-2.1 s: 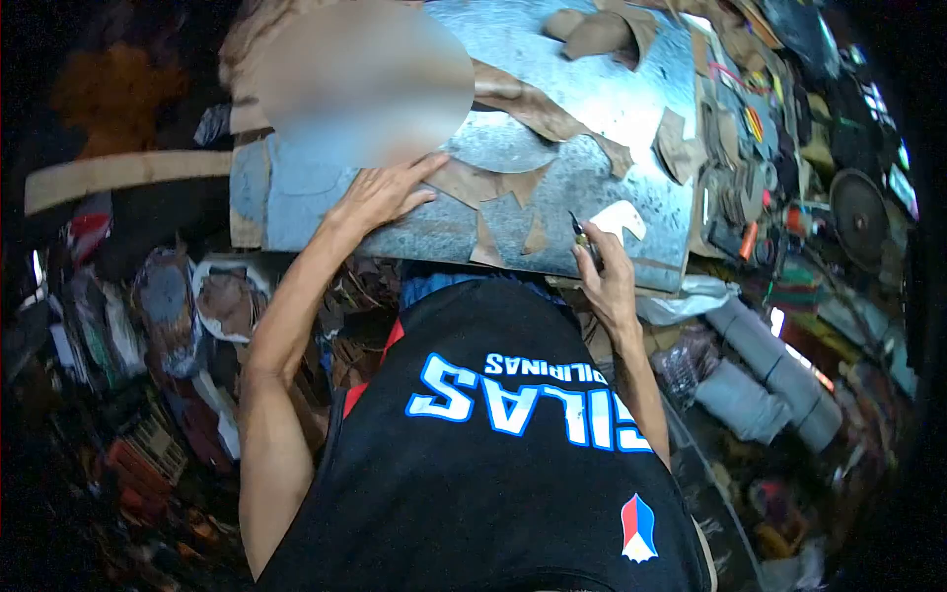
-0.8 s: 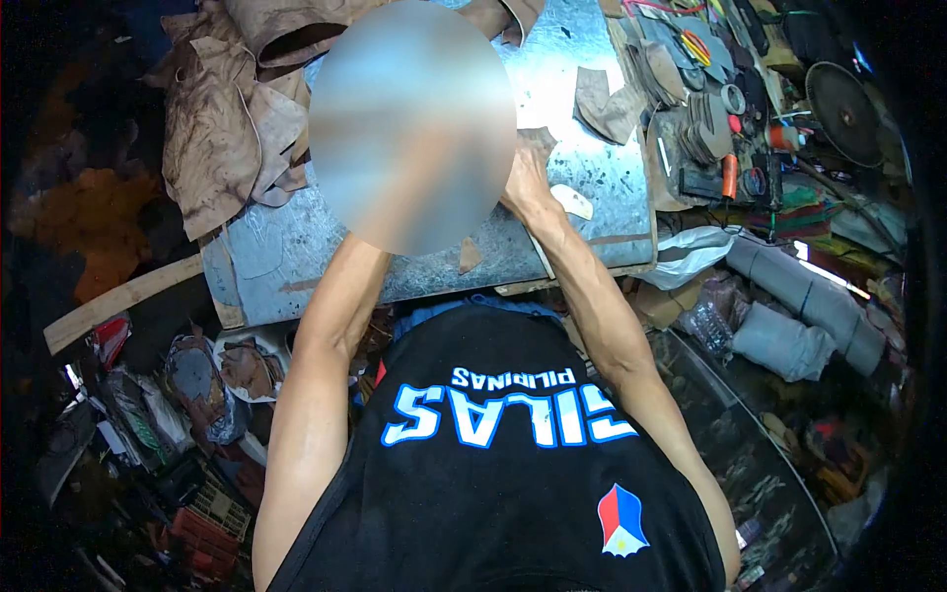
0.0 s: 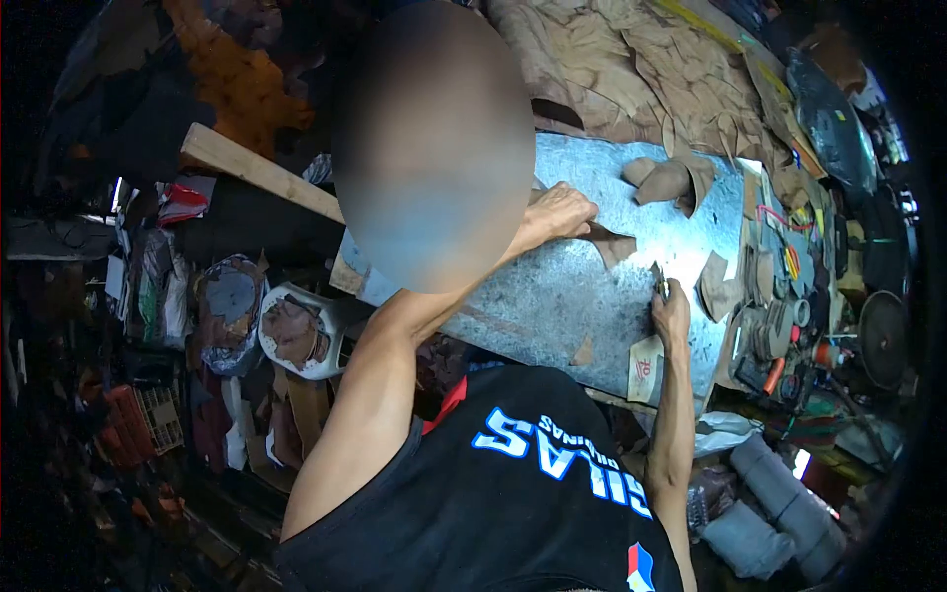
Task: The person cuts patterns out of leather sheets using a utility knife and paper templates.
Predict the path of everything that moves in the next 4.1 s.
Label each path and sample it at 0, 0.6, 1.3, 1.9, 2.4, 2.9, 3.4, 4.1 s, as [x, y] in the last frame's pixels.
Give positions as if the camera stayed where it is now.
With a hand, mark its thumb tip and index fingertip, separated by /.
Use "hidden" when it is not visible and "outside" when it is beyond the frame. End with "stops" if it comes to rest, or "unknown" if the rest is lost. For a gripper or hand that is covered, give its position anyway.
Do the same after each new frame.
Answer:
utility knife: [661, 281] [667, 327] [670, 385] [678, 387] [644, 391] [655, 385] [629, 379] [627, 353]
broad tapered brown leather piece: [692, 178] [696, 178] [699, 178] [591, 312] stops
left hand: [583, 229]/[584, 217] [418, 105]/[394, 79] [704, 203]/[692, 201] [554, 280]/[579, 279] [533, 350]/[537, 333] [589, 394]/[604, 392] [582, 288]/[602, 253] [574, 276]/[592, 242]
right hand: [664, 293]/[670, 282] [647, 510]/[645, 511] [666, 375]/[673, 374] [671, 375]/[670, 375] [630, 386]/[660, 377] [642, 376]/[669, 375] [624, 375]/[639, 361] [620, 355]/[634, 339]

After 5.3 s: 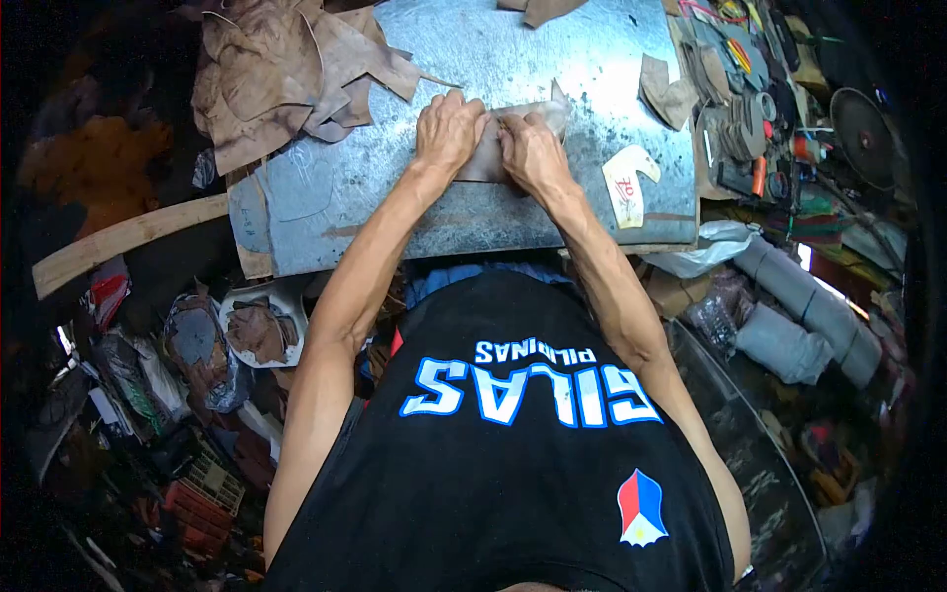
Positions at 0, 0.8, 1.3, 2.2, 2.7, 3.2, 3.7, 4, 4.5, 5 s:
utility knife: [505, 130] [565, 162] [727, 294] [724, 277] [715, 214] [645, 216] [634, 231] [621, 220] [619, 203] [620, 193]
broad tapered brown leather piece: [496, 145] [508, 150] [256, 26] hidden hidden hidden hidden hidden hidden hidden
small brown leather offcut: hidden [540, 180] [716, 263] hidden hidden hidden hidden hidden hidden hidden
triangular brown leather piece: [550, 10] [550, 10] [550, 10] outside [533, 153] [536, 155] [287, 16] hidden hidden hidden
rounded brown leather piece: outside outside outside outside outside outside outside outside outside [495, 106]
left hand: [484, 117]/[478, 114] [468, 144]/[468, 131] [229, 43]/[210, 37] [555, 7]/[537, 2] [491, 192]/[509, 172] [523, 132]/[512, 118] [239, 19]/[242, 21] outside outside [517, 179]/[506, 154]
right hand: [505, 131]/[506, 121] [547, 158]/[557, 159] [714, 287]/[717, 285] [719, 269]/[717, 265] [702, 203]/[701, 194] [636, 217]/[635, 207] [622, 230]/[621, 221] [607, 218]/[610, 211] [604, 201]/[604, 196] [604, 198]/[600, 193]

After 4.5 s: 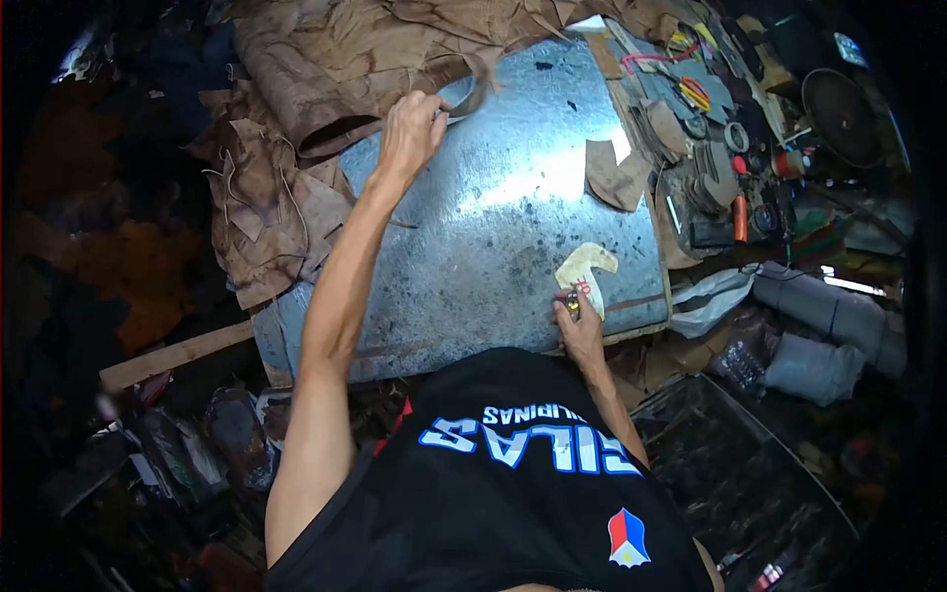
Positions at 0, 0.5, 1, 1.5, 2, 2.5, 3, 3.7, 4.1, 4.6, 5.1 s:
utility knife: [573, 305] [570, 297] [576, 304] [576, 295] [572, 297] [573, 297] [572, 302] [571, 297] [572, 292] [571, 294] [525, 88]
rounded brown leather piece: [466, 89] [445, 241] [385, 182] [262, 161] hidden hidden hidden hidden hidden hidden hidden
large mottled tan leather sheet: hidden hidden hidden [437, 20] [437, 20] [437, 20] [454, 24] [457, 8] [436, 180] [454, 210] [455, 200]
elongated tan leather offcut: hidden hidden hidden hidden hidden hidden hidden hidden [475, 48] [475, 48] [467, 81]
left hand: [442, 114]/[440, 105] [468, 306]/[457, 285] [395, 218]/[391, 207] [281, 160]/[253, 155] [322, 112]/[314, 112] [428, 41]/[429, 50] [422, 11]/[422, 25] [443, 4]/[449, 5] [462, 258]/[467, 264] [423, 293]/[441, 291] [420, 293]/[439, 294]
right hand: [557, 307]/[559, 301] [554, 306]/[553, 300] [561, 307]/[561, 299] [558, 301]/[559, 295] [558, 301]/[557, 295] [560, 296]/[560, 294] [559, 300]/[559, 297] [562, 292]/[564, 294] [558, 293]/[558, 293] [554, 297]/[553, 295] [522, 96]/[529, 87]

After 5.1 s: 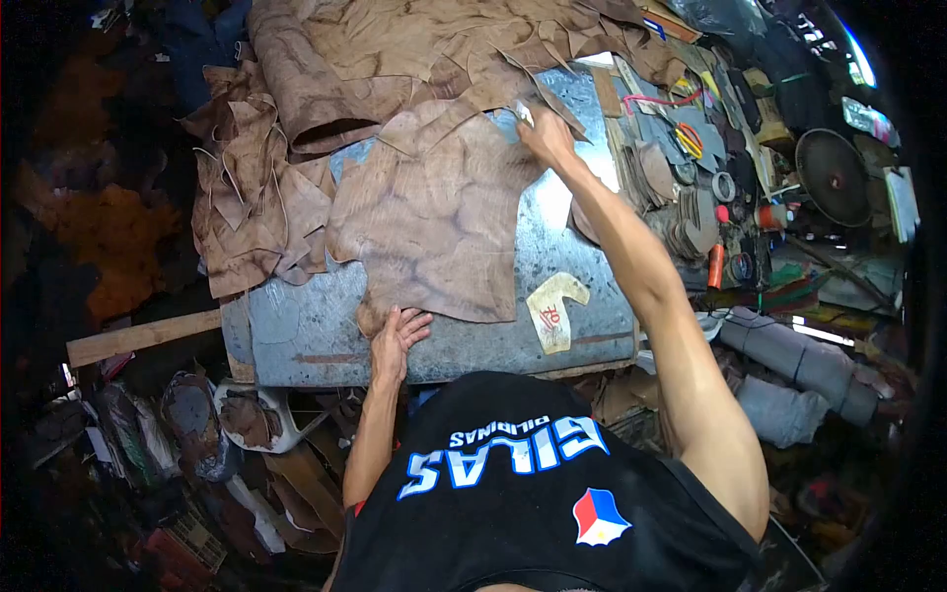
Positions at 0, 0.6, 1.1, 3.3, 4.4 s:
utility knife: [525, 115] [546, 43] [563, 85] hidden [573, 311]
large mottled tan leather sheet: [436, 215] [438, 227] [444, 216] hidden [490, 258]
elongated tan leather offcut: [471, 101] [474, 61] hidden hidden hidden
right hand: [522, 122]/[530, 115] [524, 40]/[529, 44] [548, 91]/[560, 80] unknown

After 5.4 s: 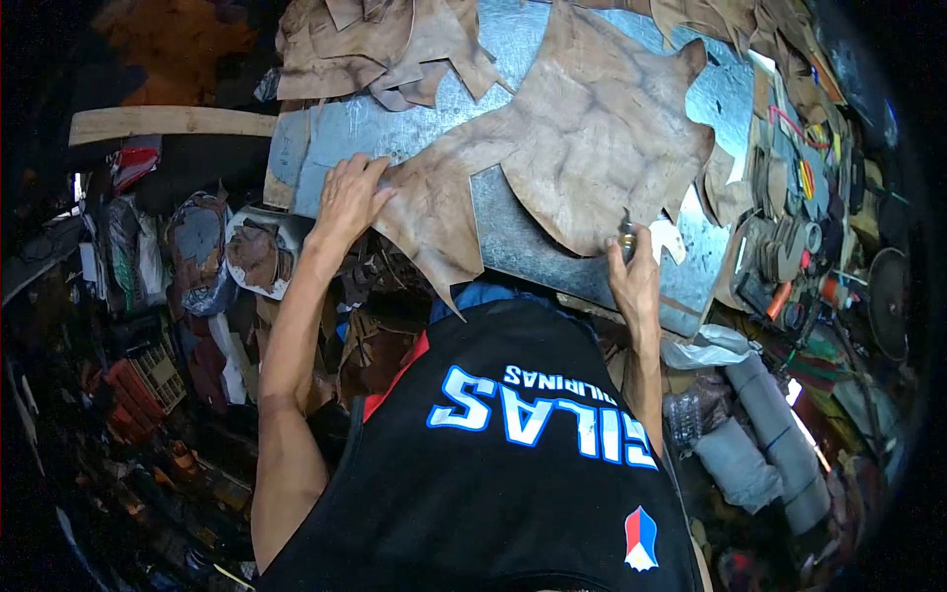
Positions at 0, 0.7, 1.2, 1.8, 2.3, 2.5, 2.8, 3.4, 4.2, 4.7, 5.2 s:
utility knife: [626, 237] [628, 258] [632, 263] [633, 261] [638, 262] [637, 260] [637, 261] [638, 260] [651, 234] [666, 219] [801, 59]
large mottled tan leather sheet: [592, 141] [599, 144] [604, 154] [608, 139] [609, 146] [608, 93] outside outside outside stops
left hand: [387, 192]/[383, 161] [571, 217]/[567, 162] [583, 187]/[573, 133] [557, 160]/[548, 102] [573, 92]/[562, 90] [580, 36]/[591, 30] outside outside outside outside outside
right hand: [616, 240]/[629, 230] [623, 266]/[636, 246] [624, 268]/[636, 248] [625, 267]/[638, 246] [630, 265]/[645, 238] [629, 263]/[647, 235] [628, 265]/[647, 236] [630, 262]/[652, 235] [642, 224]/[641, 228] [661, 206]/[657, 220] [801, 44]/[801, 42]

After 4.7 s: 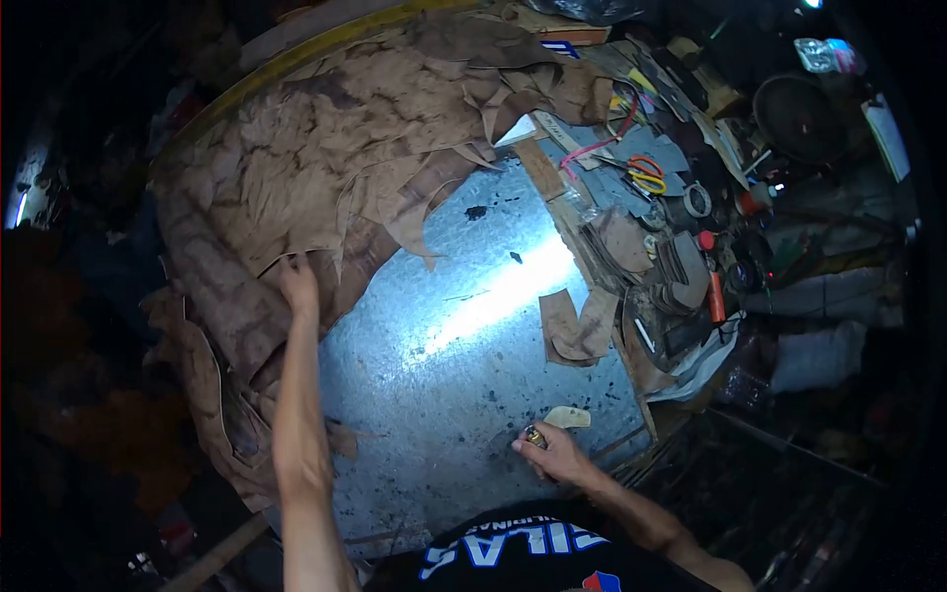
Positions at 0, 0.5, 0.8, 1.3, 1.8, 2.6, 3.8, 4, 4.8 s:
utility knife: [534, 438] [536, 76] [537, 59] [595, 13] [461, 100] [383, 232] [544, 431] [567, 449] [587, 427]
white paper template with red marking: [565, 419] [565, 419] [565, 419] [565, 419] [565, 419] [565, 419] [548, 451] [553, 439] [557, 425]
dark brown leather piece: [481, 40] [472, 41] [480, 35] [528, 36] [524, 84] [524, 84] hidden hidden hidden
flared brown leather strip: [410, 225] [410, 225] [410, 225] [410, 225] [410, 225] [385, 340] [462, 409] [463, 402] [448, 380]
left hand: [299, 247]/[291, 249] [362, 267]/[328, 257] [363, 266]/[329, 257] [363, 267]/[329, 258] [360, 268]/[329, 256] [360, 271]/[334, 254] [480, 474]/[470, 447] [492, 488]/[485, 464] [508, 438]/[489, 406]
right hand: [521, 438]/[530, 443] [522, 62]/[521, 55] [526, 38]/[523, 37] outside [454, 119]/[451, 116] [362, 263]/[394, 263] [533, 451]/[544, 418] [548, 474]/[559, 447] [580, 437]/[583, 415]

